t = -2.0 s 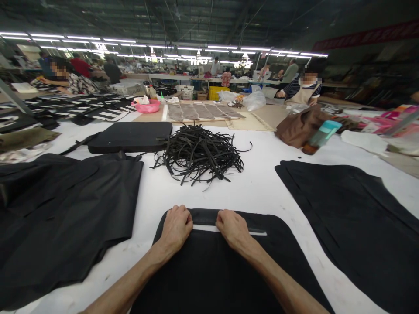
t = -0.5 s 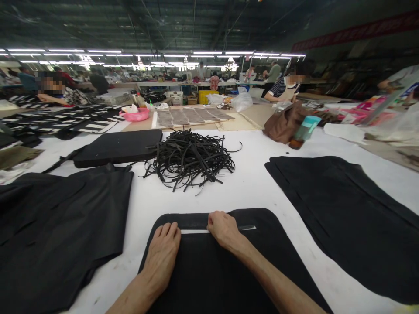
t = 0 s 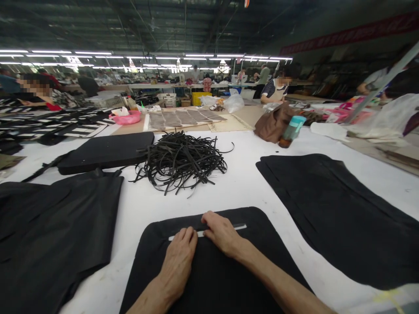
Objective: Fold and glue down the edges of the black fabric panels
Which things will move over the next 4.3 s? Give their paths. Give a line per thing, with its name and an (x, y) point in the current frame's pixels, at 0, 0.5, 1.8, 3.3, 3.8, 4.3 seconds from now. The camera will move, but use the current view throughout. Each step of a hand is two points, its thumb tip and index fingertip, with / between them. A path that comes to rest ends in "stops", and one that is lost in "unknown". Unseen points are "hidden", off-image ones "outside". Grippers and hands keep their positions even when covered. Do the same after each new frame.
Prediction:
black fabric panel with folded slot: (209, 264) (209, 260) (210, 264) (221, 259) (217, 266) (216, 266)
left hand: (187, 245)/(198, 234) (183, 248)/(198, 233) (202, 239)/(219, 226) (224, 229)/(239, 220) (216, 240)/(221, 225) (173, 284)/(191, 249)
right hand: (209, 231)/(203, 225) (227, 223)/(227, 228) (232, 225)/(227, 221) (248, 211)/(247, 211) (245, 217)/(247, 219) (259, 210)/(257, 211)

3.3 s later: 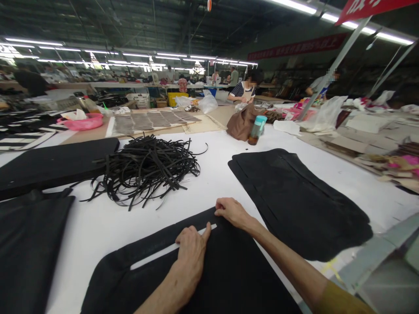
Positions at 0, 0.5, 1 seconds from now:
black fabric panel with folded slot: (190, 272) (187, 281) (185, 282)
left hand: (193, 238)/(210, 225) (185, 253)/(190, 234) outside/(156, 270)
right hand: (217, 214)/(217, 213) (215, 220)/(217, 222) (228, 211)/(226, 212)

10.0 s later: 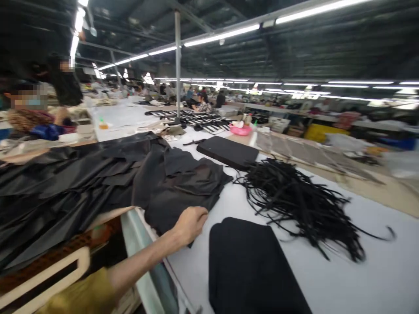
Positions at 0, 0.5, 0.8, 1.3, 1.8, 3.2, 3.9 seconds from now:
black fabric panel with thin slit: hidden hidden outside outside outside outside (299, 312)
left hand: (208, 216)/(211, 220) (232, 286)/(233, 305) (252, 296)/(261, 311) (295, 288)/(292, 284) outside/(335, 310) (252, 219)/(244, 215) (275, 279)/(275, 257)

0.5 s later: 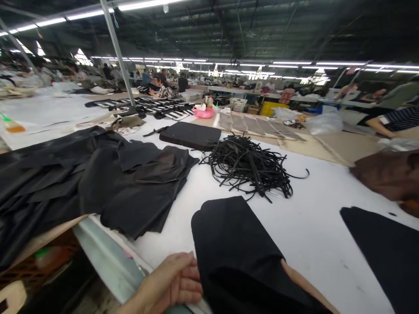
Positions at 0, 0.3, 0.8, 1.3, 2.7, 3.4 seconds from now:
black fabric panel with thin slit: hidden (253, 271) (255, 274) (255, 245) (271, 248) (247, 244)
left hand: (193, 249)/(197, 263) (212, 249)/(220, 257) (238, 229)/(238, 228) (261, 235)/(261, 233) (211, 190)/(206, 189) (233, 229)/(233, 214)

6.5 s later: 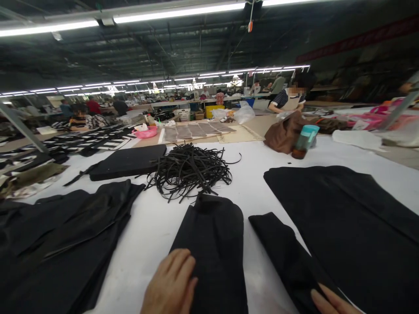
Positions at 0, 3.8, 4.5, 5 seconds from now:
black fabric panel with thin slit: (211, 253) (132, 160) (127, 162) (127, 162)
plain black fabric panel: hidden hidden (253, 209) (259, 269)
left hand: (189, 282)/(197, 261) (121, 157)/(118, 158) (133, 179)/(132, 177) unknown

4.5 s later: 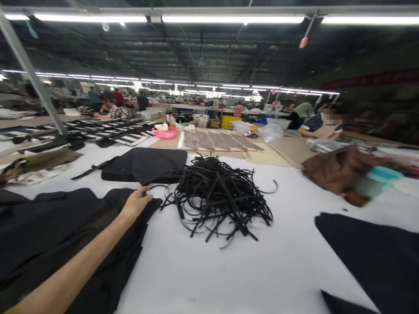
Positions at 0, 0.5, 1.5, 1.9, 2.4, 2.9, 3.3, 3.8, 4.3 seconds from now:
plain black fabric panel: (344, 305) outside outside outside outside outside outside outside outside

